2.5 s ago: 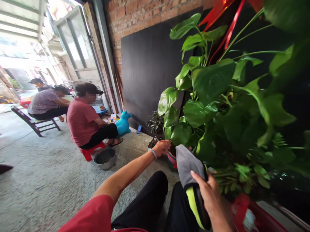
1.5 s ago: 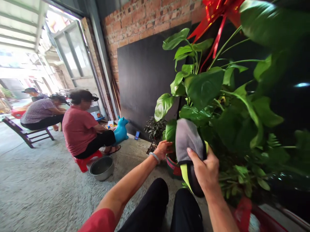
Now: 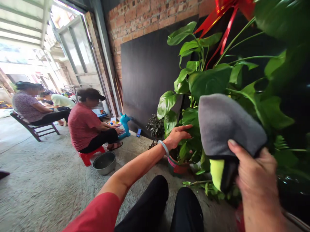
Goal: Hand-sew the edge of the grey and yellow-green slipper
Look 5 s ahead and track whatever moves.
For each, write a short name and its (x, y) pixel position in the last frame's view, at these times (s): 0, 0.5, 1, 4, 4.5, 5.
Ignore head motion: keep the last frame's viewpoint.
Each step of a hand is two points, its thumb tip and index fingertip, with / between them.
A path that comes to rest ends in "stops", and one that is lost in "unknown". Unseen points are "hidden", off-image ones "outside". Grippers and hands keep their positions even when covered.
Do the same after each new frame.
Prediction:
grey and yellow-green slipper: (228, 137) (277, 147) outside outside outside hidden
trailing leafy vine: (198, 184) (198, 184) (198, 184) (204, 202) (194, 203) (199, 202)
left hand: (190, 135)/(192, 126) (197, 137)/(200, 130) (225, 143)/(232, 133) (210, 199)/(216, 193) (211, 212)/(218, 201) (214, 204)/(218, 189)
right hand: (225, 141)/(233, 134) (265, 155)/(279, 150) (299, 145)/(309, 146) outside/(271, 231) (243, 221)/(239, 212) unknown

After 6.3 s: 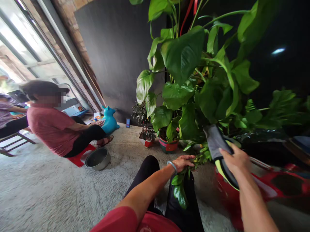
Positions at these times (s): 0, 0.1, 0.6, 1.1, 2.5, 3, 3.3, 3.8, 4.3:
grey and yellow-green slipper: (221, 153) (212, 165) (201, 180) (203, 187) (199, 154) (189, 143) (198, 148) (185, 159) (184, 166)
trailing leafy vine: (185, 171) (185, 172) (176, 178) (177, 177) (184, 163) stops
left hand: (195, 167)/(196, 158) (194, 168)/(197, 158) (187, 174)/(189, 166) (183, 175)/(185, 166) (179, 145)/(181, 130) (172, 141)/(175, 134) (169, 140)/(172, 131) (160, 138)/(160, 131) (165, 127)/(163, 129)
right hand: (221, 149)/(224, 146) (209, 152)/(210, 146) (198, 166)/(198, 162) (203, 176)/(208, 176) (201, 147)/(203, 147) (193, 144)/(193, 144) (197, 143)/(198, 142) (186, 150)/(186, 146) (183, 149)/(185, 147)

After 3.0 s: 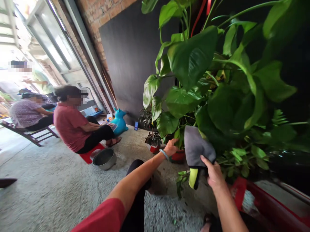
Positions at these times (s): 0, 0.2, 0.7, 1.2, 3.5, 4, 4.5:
grey and yellow-green slipper: (198, 155) (207, 163) (190, 175) (187, 184) (184, 158) (275, 143) (244, 120)
left hand: (177, 150)/(181, 142) (175, 148)/(178, 139) (165, 145)/(165, 138) (171, 134)/(168, 135) (179, 145)/(177, 149) (206, 125)/(216, 117) (212, 128)/(220, 115)
right hand: (202, 157)/(202, 157) (206, 157)/(208, 155) (191, 164)/(192, 159) (187, 163)/(190, 160) (190, 156)/(195, 154) (268, 146)/(286, 141) (240, 125)/(249, 123)

